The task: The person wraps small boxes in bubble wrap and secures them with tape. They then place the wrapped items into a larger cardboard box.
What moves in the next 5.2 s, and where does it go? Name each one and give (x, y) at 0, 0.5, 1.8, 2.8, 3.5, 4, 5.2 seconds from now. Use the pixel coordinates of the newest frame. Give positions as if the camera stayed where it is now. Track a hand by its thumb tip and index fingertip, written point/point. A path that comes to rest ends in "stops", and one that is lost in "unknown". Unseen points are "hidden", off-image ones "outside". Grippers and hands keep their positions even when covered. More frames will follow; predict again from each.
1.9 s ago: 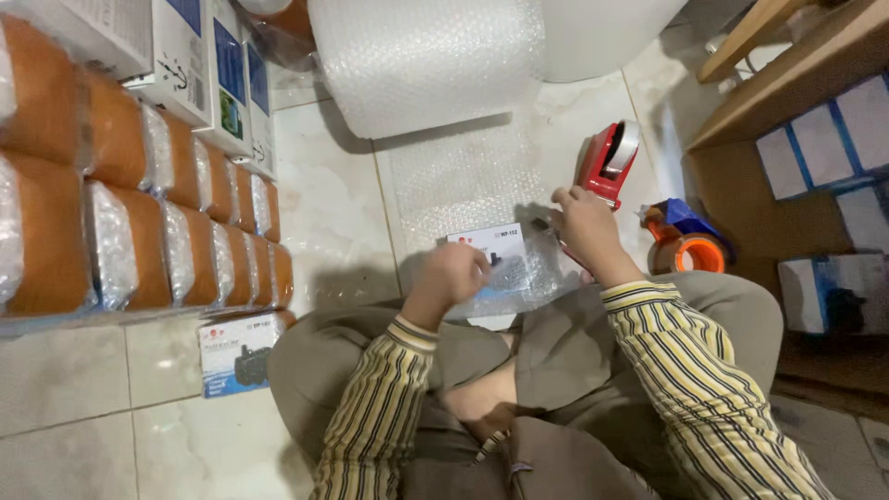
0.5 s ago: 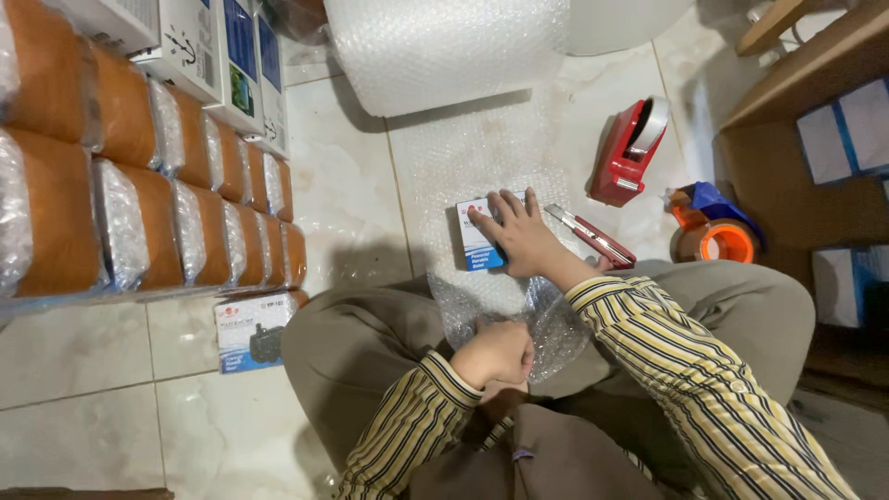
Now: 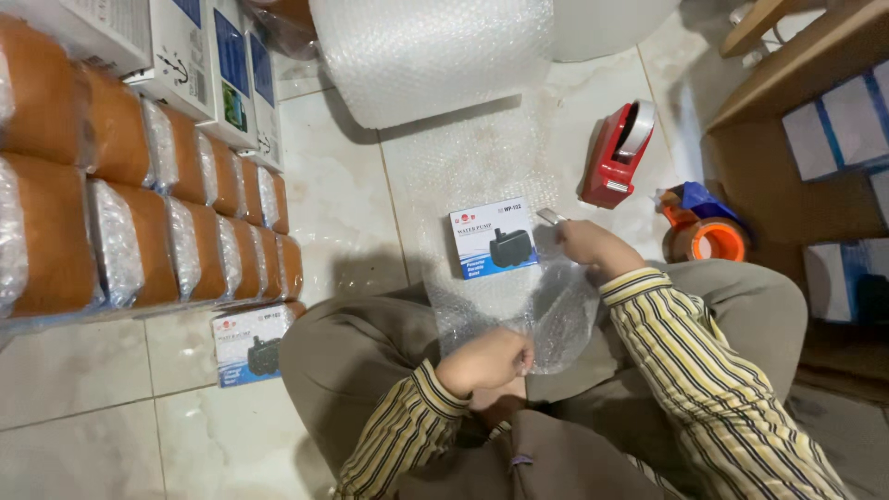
small blue and white water pump box: (493, 239) (493, 239) (487, 256) (493, 271) (498, 226) (489, 235) (494, 231)
cut sheet of bubble wrap: (507, 299) (502, 251) (504, 245) (512, 253) (507, 232) (495, 242) (486, 243)
left hand: (522, 368)/(524, 375) (490, 245)/(486, 240) (441, 212)/(441, 210) (474, 225)/(480, 225) (498, 231)/(490, 231) (477, 243)/(487, 237) (492, 238)/(493, 229)
right hand: (565, 246)/(559, 242) (531, 277)/(522, 241) (466, 241)/(472, 215) (466, 257)/(474, 235) (498, 252)/(491, 248) (504, 232)/(494, 226) (565, 227)/(552, 208)

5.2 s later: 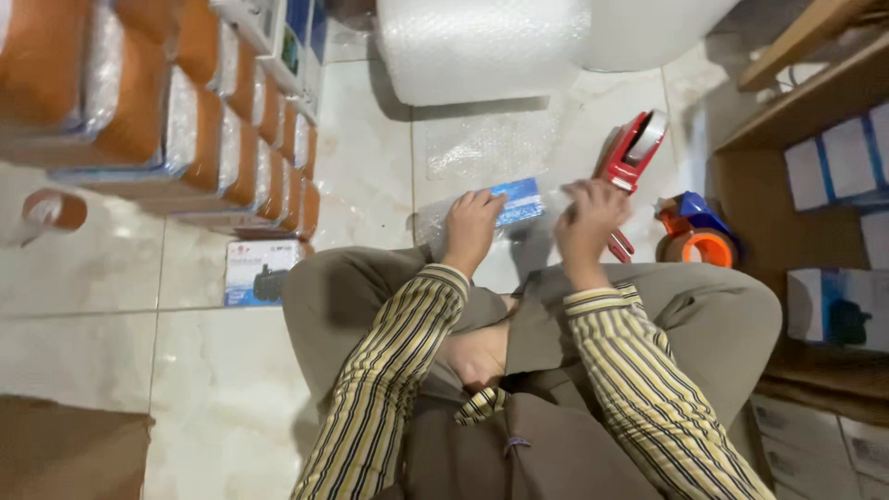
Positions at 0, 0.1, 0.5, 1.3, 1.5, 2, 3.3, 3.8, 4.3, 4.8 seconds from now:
small blue and white water pump box: (506, 207) (509, 202) (523, 204) (513, 205) (513, 204) (514, 207) (507, 207) (482, 208) stops
cut sheet of bubble wrap: (497, 212) (505, 209) (523, 212) (524, 208) (525, 206) (519, 211) (495, 211) (482, 190) (489, 201) (486, 199)
left hand: (504, 209)/(506, 201) (506, 209)/(509, 200) (507, 197)/(508, 200) (487, 222)/(506, 210) (487, 220)/(509, 210) (486, 221)/(508, 210) (411, 202)/(399, 197) (488, 213)/(442, 193) (489, 220)/(468, 181) (486, 220)/(455, 210)
right hand: (572, 212)/(563, 190) (524, 242)/(512, 225) (504, 244)/(496, 221) (634, 187)/(638, 185) (632, 177)/(632, 180) (617, 194)/(612, 197) (472, 242)/(481, 169) (510, 190)/(531, 178) (514, 201)/(522, 179) (513, 206)/(530, 180)

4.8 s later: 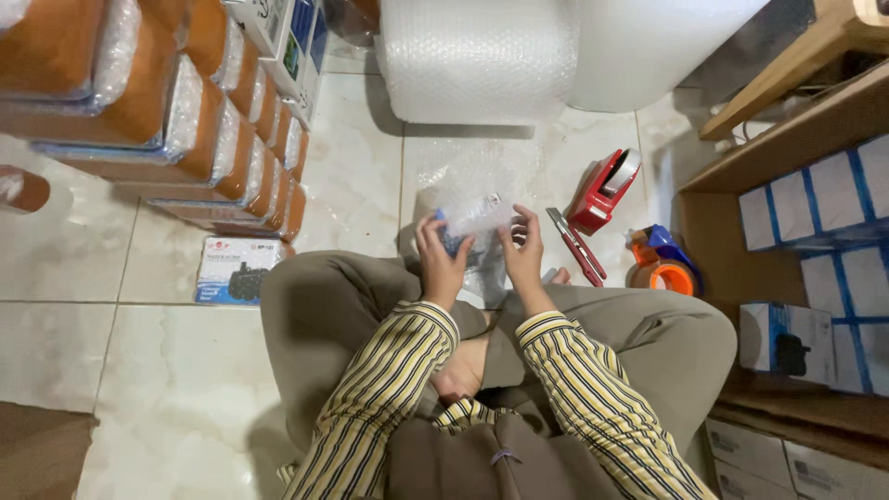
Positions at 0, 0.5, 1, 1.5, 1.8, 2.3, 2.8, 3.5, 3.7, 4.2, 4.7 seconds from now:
small blue and white water pump box: (475, 228) (480, 242) (482, 247) (479, 248) (484, 248) (481, 256) (482, 246) (483, 246) (482, 246) (481, 245) (484, 252)
cut sheet of bubble wrap: (475, 218) (481, 233) (483, 242) (479, 244) (485, 245) (481, 256) (482, 246) (482, 249) (482, 249) (481, 245) (484, 252)
left hand: (475, 238)/(445, 226) (486, 245)/(467, 247) (483, 236)/(466, 224) (476, 233)/(477, 218) (478, 232)/(483, 219) (486, 270)/(496, 245) (480, 265)/(490, 253) (472, 265)/(491, 253) (473, 265)/(493, 254) (473, 265)/(486, 264) (489, 259)/(491, 256)
right hand: (500, 227)/(517, 204) (492, 236)/(499, 234) (499, 224)/(507, 218) (486, 253)/(480, 233) (486, 257)/(478, 241) (481, 262)/(485, 259) (486, 260)/(496, 258) (590, 223)/(592, 228) (555, 218)/(551, 220) (486, 245)/(501, 268) (489, 262)/(505, 274)

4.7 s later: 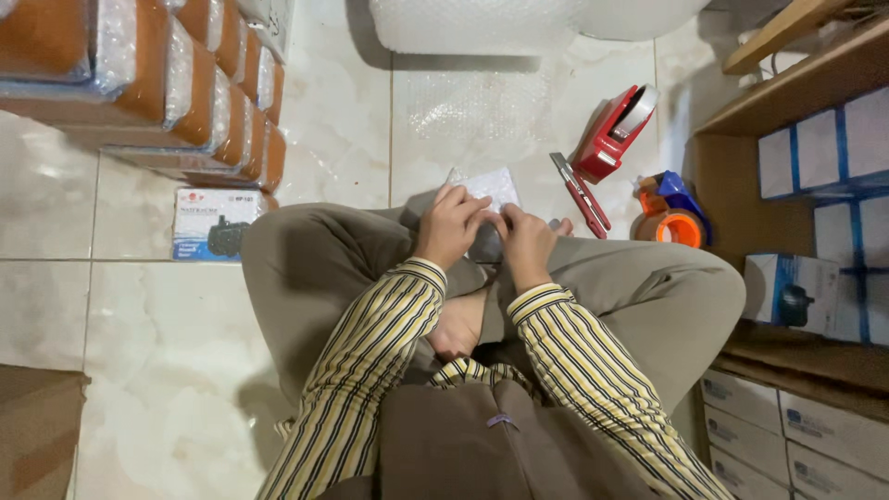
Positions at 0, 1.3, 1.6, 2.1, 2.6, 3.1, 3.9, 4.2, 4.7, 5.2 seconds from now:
small blue and white water pump box: (483, 201) (498, 218) (486, 190) (482, 177) (477, 185) (479, 206) (493, 206) (489, 204) (495, 204) (500, 201)
cut sheet of bubble wrap: (483, 201) (506, 217) (491, 185) (484, 173) (480, 181) (481, 195) (494, 199) (490, 198) (496, 200) (500, 201)
left hand: (489, 210)/(490, 206) (480, 249)/(475, 169) (485, 217)/(435, 171) (482, 199)/(441, 171) (480, 212)/(477, 173) (482, 199)/(475, 195) (486, 190)/(497, 163) (482, 189)/(494, 166) (487, 188)/(509, 187) (500, 217)/(503, 181)
right hand: (488, 213)/(506, 226) (518, 206)/(552, 133) (565, 206)/(568, 147) (507, 201)/(527, 173) (507, 194)/(518, 165) (501, 192)/(499, 181) (510, 194)/(519, 175) (504, 196)/(501, 179) (500, 208)/(499, 200) (503, 206)/(499, 206)

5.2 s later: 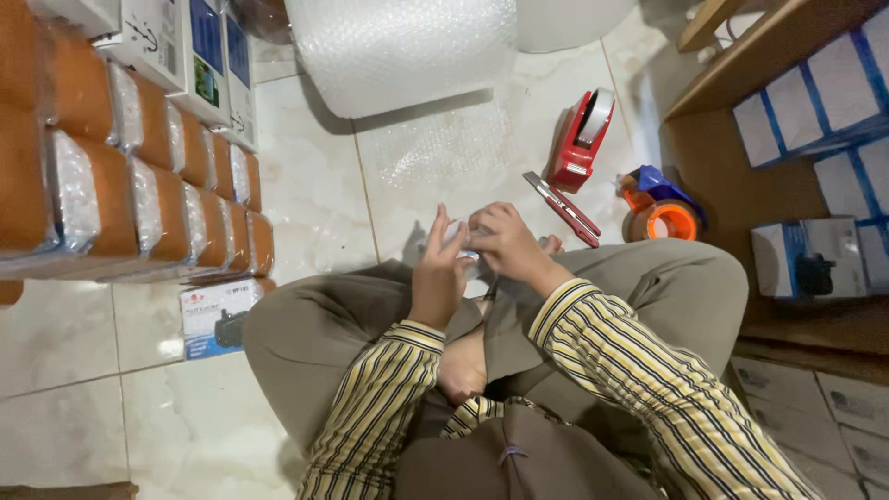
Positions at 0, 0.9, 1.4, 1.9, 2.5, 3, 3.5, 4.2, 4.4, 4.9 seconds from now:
small blue and white water pump box: (468, 244) (456, 248) (454, 249) (458, 251) (463, 244) (467, 250) (467, 248) (412, 226) (393, 223) (414, 222)
cut sheet of bubble wrap: (468, 244) (456, 248) (454, 249) (458, 251) (463, 244) (467, 250) (467, 248) (412, 226) (393, 223) (414, 222)
blue and orange packing tape dispenser: (661, 206) (661, 206) (661, 206) (661, 206) (655, 209) (648, 201) (534, 225) (467, 251) (466, 253) (464, 243)
left hand: (471, 260)/(464, 227) (461, 266)/(473, 255) (464, 271)/(477, 262) (470, 270)/(455, 265) (474, 257)/(441, 219) (465, 265)/(463, 222) (465, 280)/(462, 225) (411, 257)/(409, 194) (369, 239)/(370, 187) (431, 263)/(436, 204)
right hand: (473, 248)/(469, 248) (570, 175)/(577, 180) (495, 220)/(493, 231) (471, 254)/(495, 261) (643, 215)/(663, 181) (667, 213)/(674, 199) (538, 254)/(526, 193) (484, 288)/(454, 231) (486, 283)/(454, 235) (480, 270)/(452, 217)

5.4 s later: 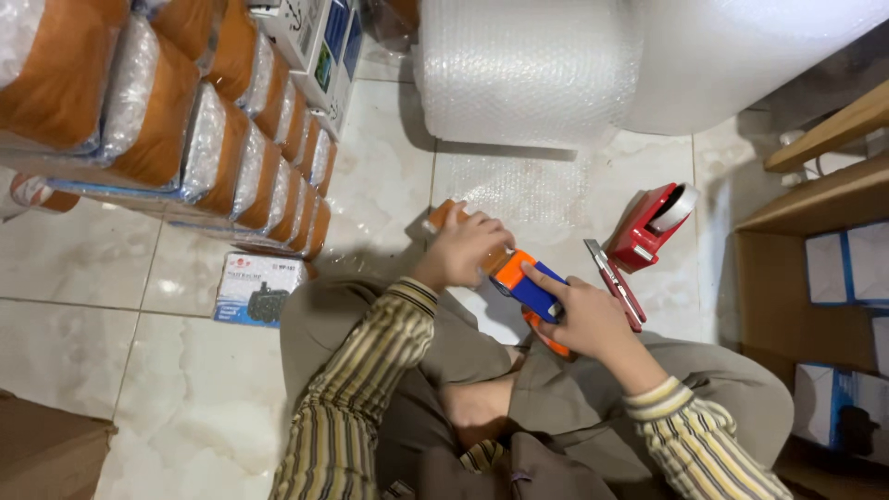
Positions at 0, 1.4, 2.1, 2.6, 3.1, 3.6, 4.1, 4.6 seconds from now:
small blue and white water pump box: (465, 236) (481, 255) (468, 250) (498, 260) (488, 307) (254, 313) (226, 294) (232, 279)
cut sheet of bubble wrap: (465, 236) (481, 255) (468, 250) (498, 260) (488, 307) (254, 313) (226, 294) (232, 279)
blue and orange packing tape dispenser: (535, 294) (525, 295) (706, 310) (701, 302) stops
left hand: (477, 282)/(509, 248) (480, 291)/(521, 250) (475, 280)/(500, 226) (495, 292)/(485, 231) (463, 328)/(412, 253) (241, 341)/(214, 345) (212, 309)/(204, 317) (236, 283)/(188, 331)
right hand: (542, 328)/(525, 268) (539, 330)/(521, 279) (714, 319)/(702, 281) (529, 306)/(528, 256) (517, 330)/(534, 259) (478, 348)/(463, 300) (468, 342)/(453, 311) (471, 344)/(457, 310)

